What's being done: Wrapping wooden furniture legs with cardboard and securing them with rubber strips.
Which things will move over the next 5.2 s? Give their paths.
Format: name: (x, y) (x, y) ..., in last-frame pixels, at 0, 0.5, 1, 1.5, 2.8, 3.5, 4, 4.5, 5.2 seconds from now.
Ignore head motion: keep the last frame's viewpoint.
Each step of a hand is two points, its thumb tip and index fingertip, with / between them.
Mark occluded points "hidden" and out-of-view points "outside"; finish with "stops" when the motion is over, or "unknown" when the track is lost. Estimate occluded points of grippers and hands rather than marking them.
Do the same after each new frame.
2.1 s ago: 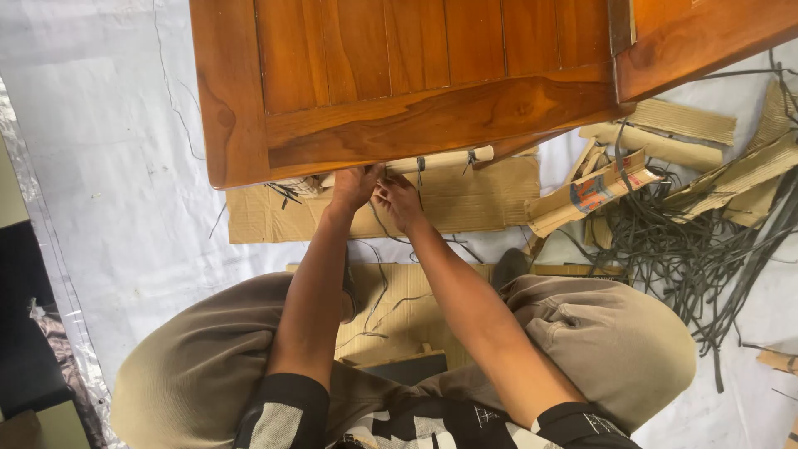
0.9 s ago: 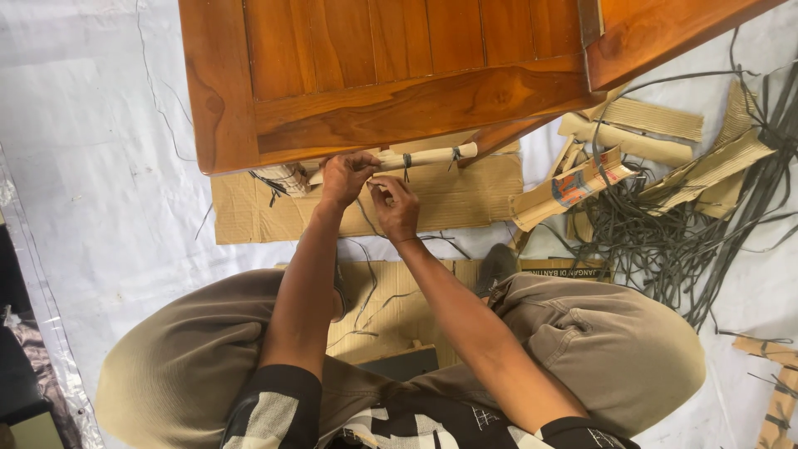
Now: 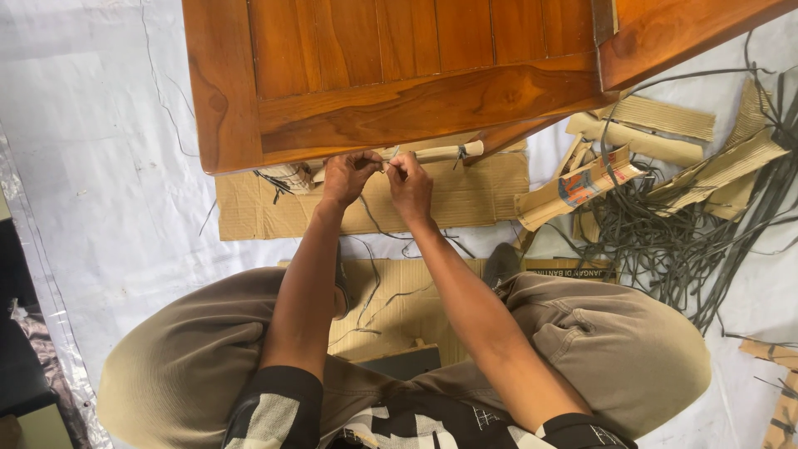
left hand: (378, 170)/(381, 163) (377, 162)/(377, 160) (380, 164)/(375, 162) (369, 155)/(361, 156) (369, 179)/(371, 172) (372, 177)/(375, 172) (370, 175)/(374, 168) (370, 171)/(372, 163) (370, 176)/(373, 172)
right hand: (385, 166)/(391, 164) (378, 172)/(377, 169) (384, 166)/(381, 162) (382, 181)/(385, 180) (376, 172)/(376, 168) (381, 169)/(385, 169) (377, 174)/(376, 167) stops

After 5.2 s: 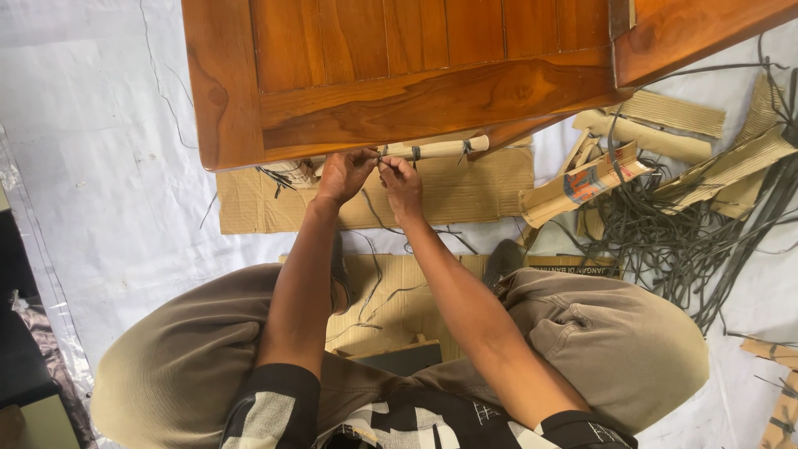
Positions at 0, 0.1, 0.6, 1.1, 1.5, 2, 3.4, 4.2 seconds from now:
black rubber strip: (380, 223) (380, 223) (380, 223) (380, 223) (380, 223) (387, 234) (358, 225) (356, 194)
left hand: (373, 165)/(377, 161) (372, 166)/(376, 161) (371, 159)/(375, 156) (371, 159)/(373, 155) (369, 159)/(370, 153) (375, 164)/(371, 153) (328, 170)/(333, 156) (350, 163)/(346, 165)
right hand: (378, 165)/(380, 161) (379, 165)/(380, 161) (377, 174)/(380, 172) (376, 189)/(379, 190) (371, 205)/(375, 205) (408, 223)/(408, 220) (351, 212)/(350, 210) (349, 173)/(349, 172)

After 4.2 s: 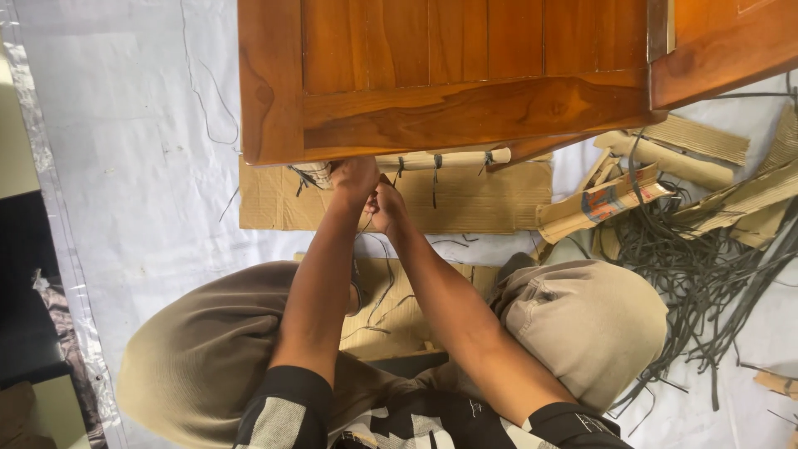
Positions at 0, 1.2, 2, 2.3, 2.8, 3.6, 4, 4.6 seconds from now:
black rubber strip: (373, 203) (356, 189) (354, 179) (356, 179) (356, 178) (345, 176) (357, 157) (348, 152)
right hand: (367, 182)/(367, 181) (359, 195)/(358, 198) (360, 188)/(360, 187) (364, 184)/(361, 185) (361, 192)/(359, 189) (353, 185)/(345, 185) (360, 140)/(359, 131) (355, 141)/(349, 135)

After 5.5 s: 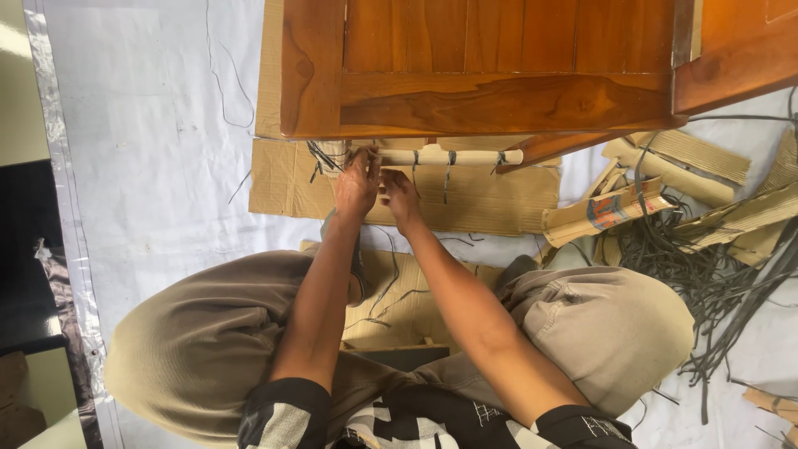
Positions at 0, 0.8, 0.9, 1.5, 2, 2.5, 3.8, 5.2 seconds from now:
left hand: (379, 160)/(378, 156) (378, 161)/(378, 160) (379, 164)/(380, 162) (368, 174)/(365, 176) (369, 178)/(367, 178) (371, 186)/(375, 183) (376, 171)/(378, 165) (366, 170)/(370, 165)
right hand: (384, 177)/(381, 171) (373, 170)/(374, 163) (372, 169)/(372, 165) (374, 181)/(369, 186) (379, 176)/(379, 176) (372, 170)/(374, 171) stops

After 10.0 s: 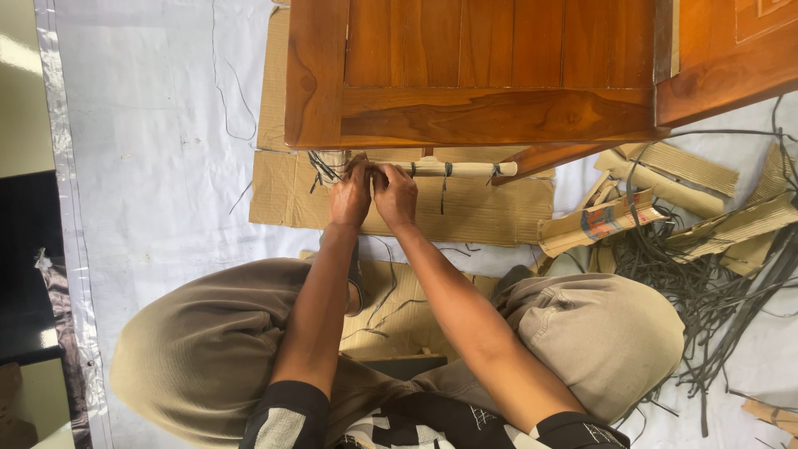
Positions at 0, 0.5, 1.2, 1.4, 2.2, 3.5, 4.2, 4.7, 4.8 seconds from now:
wooden chair: (485, 72) (485, 72) (485, 72) (485, 72) (485, 72) (479, 79) (418, 19) (384, 6) (385, 6)
black rubber strip: (413, 168) (413, 168) (413, 168) (413, 168) (413, 168) (424, 183) (386, 137) (359, 106) (360, 108)
black rubber strip: (373, 171) (372, 165) (372, 167) (372, 173) (369, 178) (391, 191) (354, 127) (324, 95) (324, 97)
left hand: (370, 171)/(371, 166) (369, 169)/(366, 162) (369, 170)/(368, 166) (366, 169)/(366, 166) (368, 168)/(366, 165) (355, 176)/(314, 167) (308, 95)/(251, 54) (279, 38)/outside (277, 43)/outside
right hand: (372, 169)/(371, 169) (373, 169)/(373, 168) (371, 172)/(372, 171) (375, 178)/(376, 178) (371, 204)/(372, 203) (706, 143)/(666, 126) (629, 110)/(601, 102) (564, 84)/(563, 72) (558, 96)/(563, 83)

